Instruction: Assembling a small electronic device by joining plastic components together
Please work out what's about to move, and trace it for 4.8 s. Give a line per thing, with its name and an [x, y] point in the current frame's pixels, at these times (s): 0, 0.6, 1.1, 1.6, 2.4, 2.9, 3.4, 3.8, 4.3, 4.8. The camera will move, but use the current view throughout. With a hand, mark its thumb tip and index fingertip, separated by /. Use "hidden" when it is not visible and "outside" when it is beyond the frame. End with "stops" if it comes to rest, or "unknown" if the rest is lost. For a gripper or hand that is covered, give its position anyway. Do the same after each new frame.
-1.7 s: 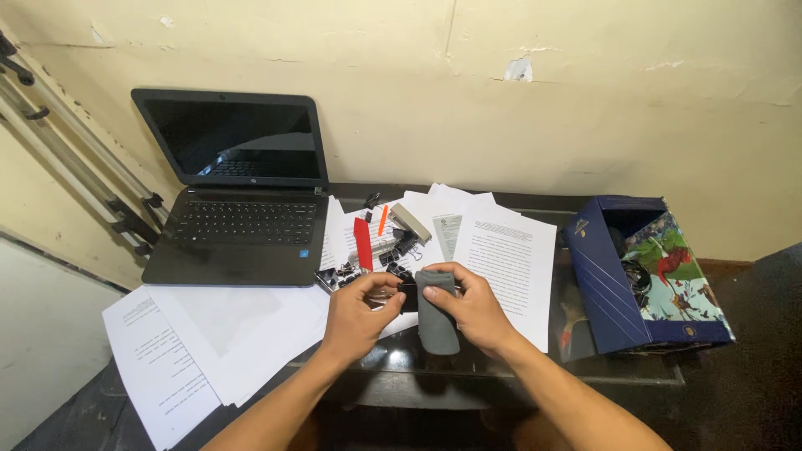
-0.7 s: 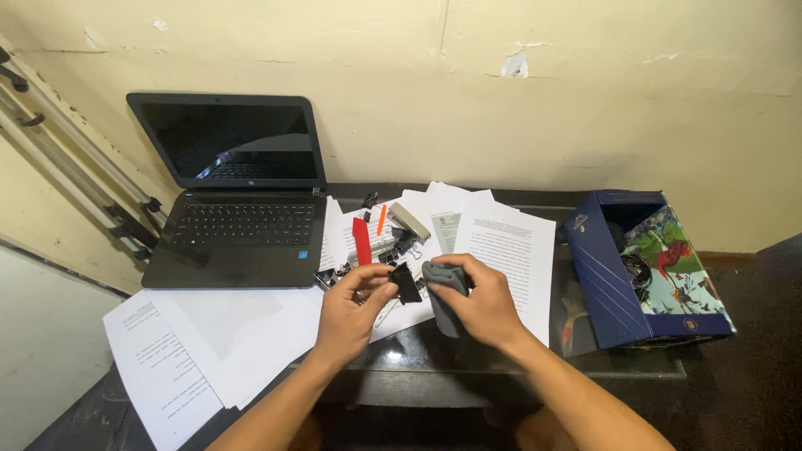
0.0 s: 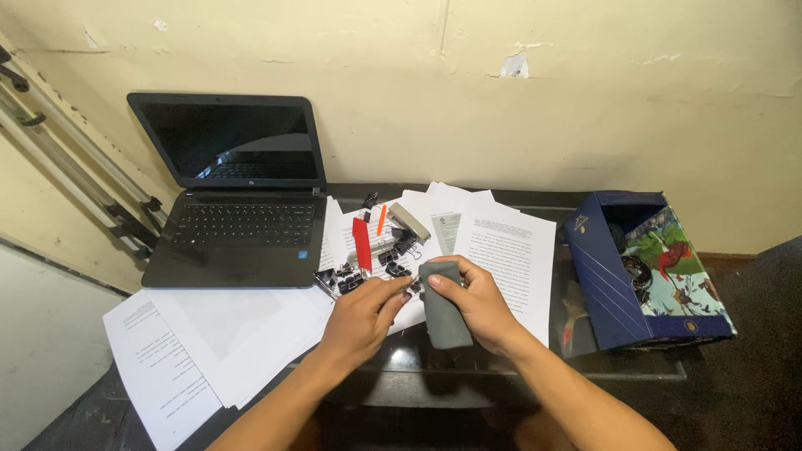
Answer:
large black binder clip: [414, 287] [391, 276] [398, 291] [395, 287] [405, 308] [406, 305] [397, 302] [390, 286] [392, 284] [401, 289]
folded gray cloth: [445, 304] [438, 296] [427, 298] [420, 304] [425, 300] [424, 296] [419, 296] [409, 304] [413, 301] [433, 306]
left hand: [405, 294]/[412, 281] [385, 280]/[386, 274] [392, 289]/[394, 281] [388, 289]/[391, 284] [401, 303]/[404, 298] [399, 300]/[402, 296] [395, 294]/[394, 292] [382, 287]/[385, 282] [386, 286]/[386, 280] [398, 295]/[392, 281]
right hand: [428, 280]/[426, 266] [428, 276]/[429, 245] [428, 300]/[415, 281] [426, 304]/[418, 289] [433, 304]/[423, 285] [429, 299]/[423, 282] [425, 301]/[417, 282] [417, 310]/[407, 290] [417, 306]/[410, 286] [421, 292]/[425, 270]

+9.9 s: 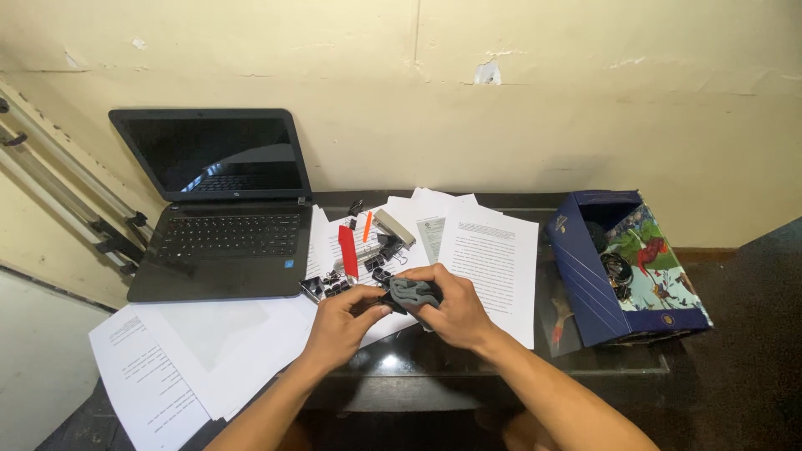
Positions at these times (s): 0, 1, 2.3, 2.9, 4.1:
large black binder clip: [391, 301] [381, 278] [388, 295] [384, 297] [380, 284]
folded gray cloth: [416, 297] [415, 289] [417, 305] [403, 302] [396, 308]
left hand: [387, 309]/[387, 298] [370, 288]/[371, 262] [376, 293]/[378, 277] [377, 292]/[379, 281] [370, 283]/[373, 282]
right hand: [403, 302]/[409, 278] [411, 296]/[408, 273] [406, 300]/[411, 272] [408, 305]/[399, 290] [405, 320]/[394, 298]

